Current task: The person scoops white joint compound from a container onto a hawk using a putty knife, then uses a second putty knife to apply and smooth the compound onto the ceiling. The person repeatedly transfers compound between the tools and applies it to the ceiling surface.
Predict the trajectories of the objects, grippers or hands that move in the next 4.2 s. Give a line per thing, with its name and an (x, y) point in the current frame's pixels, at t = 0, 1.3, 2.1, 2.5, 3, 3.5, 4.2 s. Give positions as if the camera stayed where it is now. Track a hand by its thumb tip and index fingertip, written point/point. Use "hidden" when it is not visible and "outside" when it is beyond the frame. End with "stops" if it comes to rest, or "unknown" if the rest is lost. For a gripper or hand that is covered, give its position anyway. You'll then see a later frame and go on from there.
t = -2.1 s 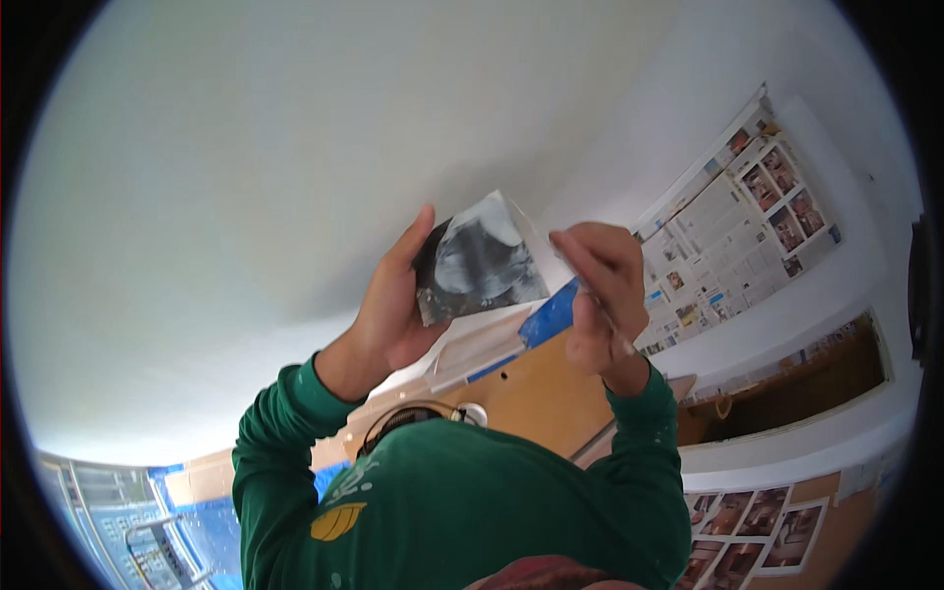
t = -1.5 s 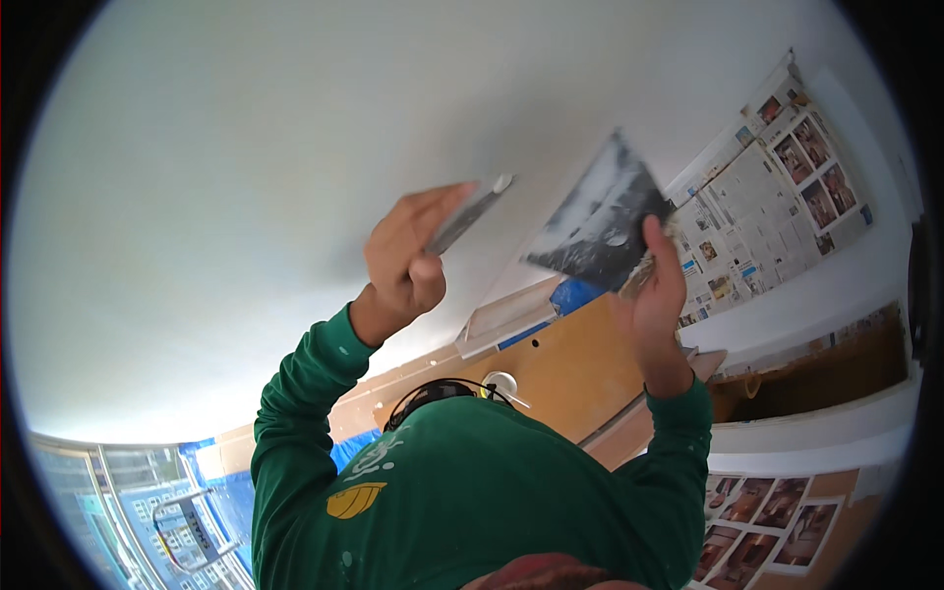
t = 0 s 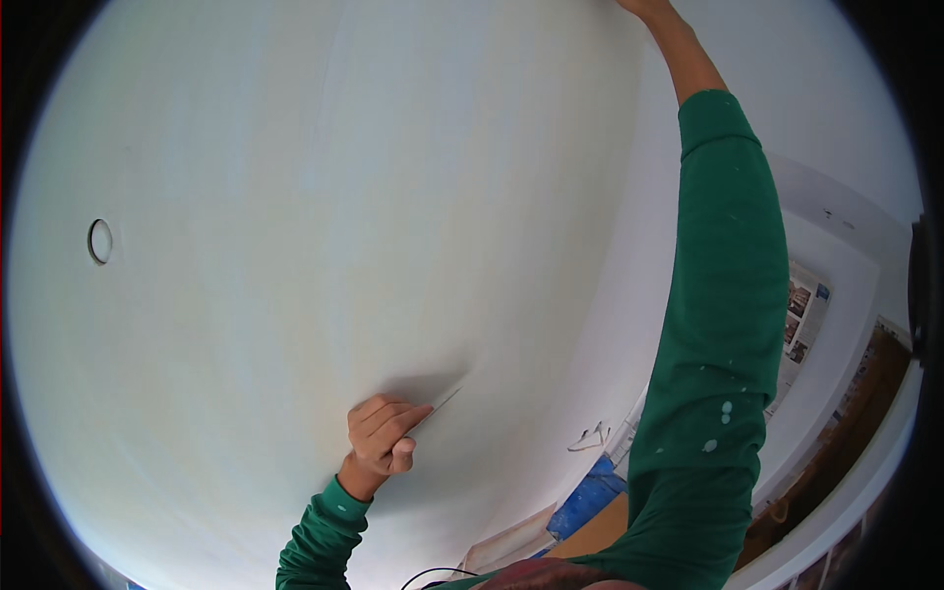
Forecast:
plain metal scraper blade: (437, 406) (438, 399) (470, 399) (533, 409) (510, 405) (449, 377) (461, 378)
metal scraper blade with crusted grip edge: hidden (533, 238) (610, 345) (586, 411) (606, 377) hidden hidden
left hand: (417, 433)/(424, 411) (394, 403)/(419, 394) (406, 384)/(448, 370) (524, 488)/(526, 415) (505, 448)/(499, 397) (435, 398)/(444, 366) (445, 411)/(454, 379)
right hand: outside (553, 266)/(541, 218) (609, 366)/(600, 330) (615, 379)/(589, 380) (646, 326)/(623, 327) outside outside

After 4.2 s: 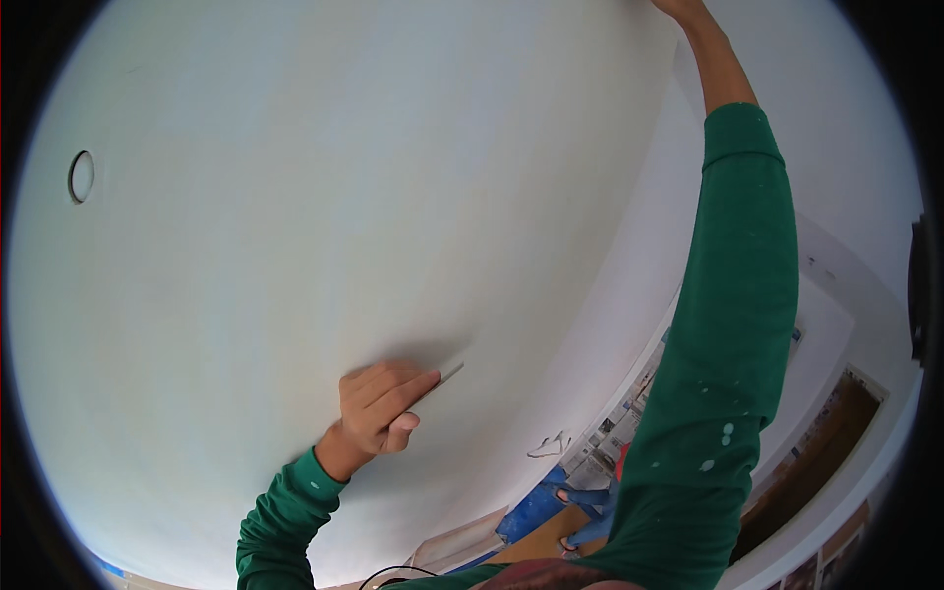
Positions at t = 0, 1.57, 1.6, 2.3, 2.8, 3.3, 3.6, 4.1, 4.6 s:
plain metal scraper blade: (443, 378) (335, 445) (346, 429) (354, 357) (348, 382) (339, 390) (320, 391) (318, 377) outside
metal scraper blade with crusted grip edge: hidden (484, 519) (497, 498) hidden hidden hidden (641, 107) (559, 291) (505, 542)
left hand: (424, 411)/(434, 377) (312, 426)/(355, 409) (323, 427)/(362, 406) (299, 400)/(329, 360) (302, 432)/(322, 367) (284, 450)/(318, 383) (265, 452)/(299, 390) (264, 428)/(282, 372) outside
right hand: outside (481, 535)/(466, 548) (498, 511)/(484, 521) (725, 53)/(719, 35) outside (676, 11)/outside (637, 117)/(632, 80) (576, 318)/(571, 275) (514, 545)/(508, 539)

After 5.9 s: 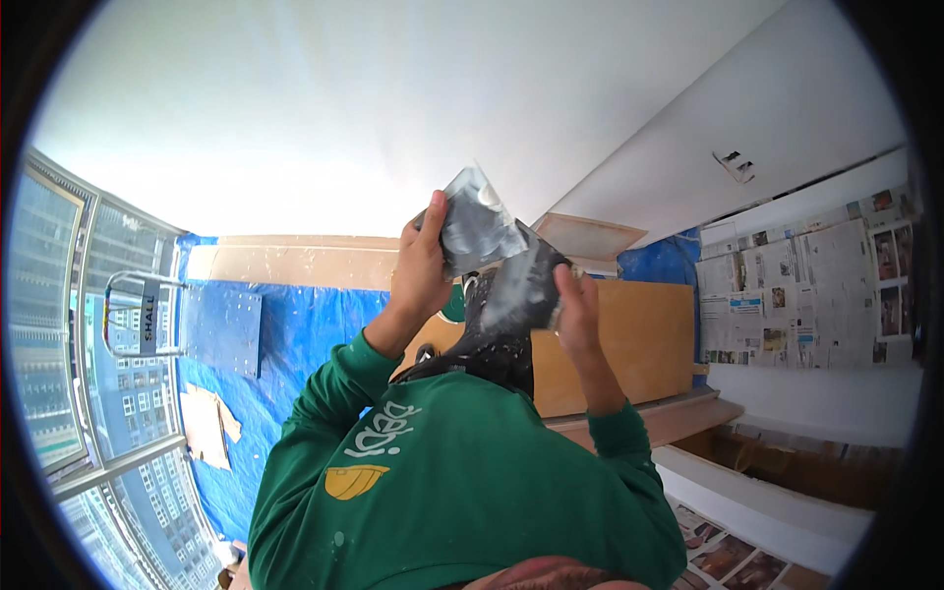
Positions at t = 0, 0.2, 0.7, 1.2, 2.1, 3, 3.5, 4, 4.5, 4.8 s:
plain metal scraper blade: (475, 226) (525, 275) (611, 265) (669, 324) (584, 283) (450, 346) (520, 312) (506, 285) stops
metal scraper blade with crusted grip edge: (525, 288) (564, 325) (624, 311) (697, 328) (597, 320) (526, 324) (522, 304) (515, 275) (512, 271) (511, 268)
left hand: (438, 192)/(474, 205) (489, 228)/(517, 247) (598, 238)/(581, 268) (678, 301)/(653, 310) (588, 263)/(572, 279) (444, 327)/(445, 339) (515, 296)/(518, 306) (508, 271)/(502, 281) stops
right hand: (556, 269)/(538, 271) (555, 292)/(544, 309) (640, 328)/(639, 318) (710, 348)/(710, 338) (576, 343)/(594, 318) (535, 322)/(541, 324) (529, 314)/(528, 313) (540, 330)/(544, 330) (539, 328)/(541, 332) (542, 337)/(538, 342)

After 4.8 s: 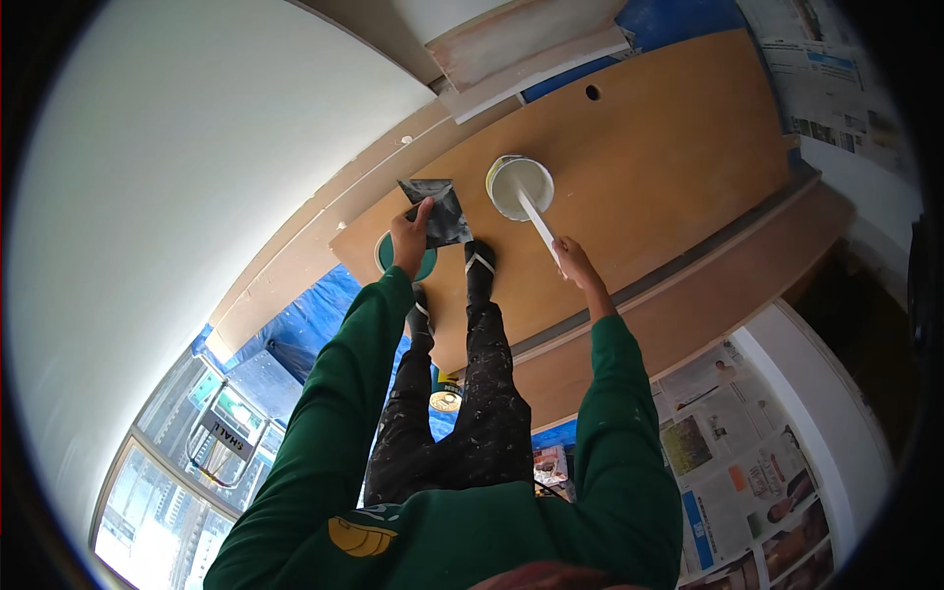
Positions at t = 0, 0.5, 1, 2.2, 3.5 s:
plain metal scraper blade: (443, 218) (492, 189) (522, 180) (511, 176) (546, 203)
metal scraper blade with crusted grip edge: (428, 190) (470, 160) (518, 151) (504, 144) (635, 285)
long wooden stir stick: (541, 229) (584, 291) (582, 277) (590, 279) (606, 247)
left hand: (432, 198)/(428, 214) (487, 169)/(476, 181) (517, 156)/(510, 182) (495, 148)/(499, 174) (521, 145)/(519, 176)
right hand: (552, 240)/(552, 247) (619, 334)/(608, 330) (617, 349)/(620, 324) (607, 347)/(615, 326) (654, 309)/(648, 299)

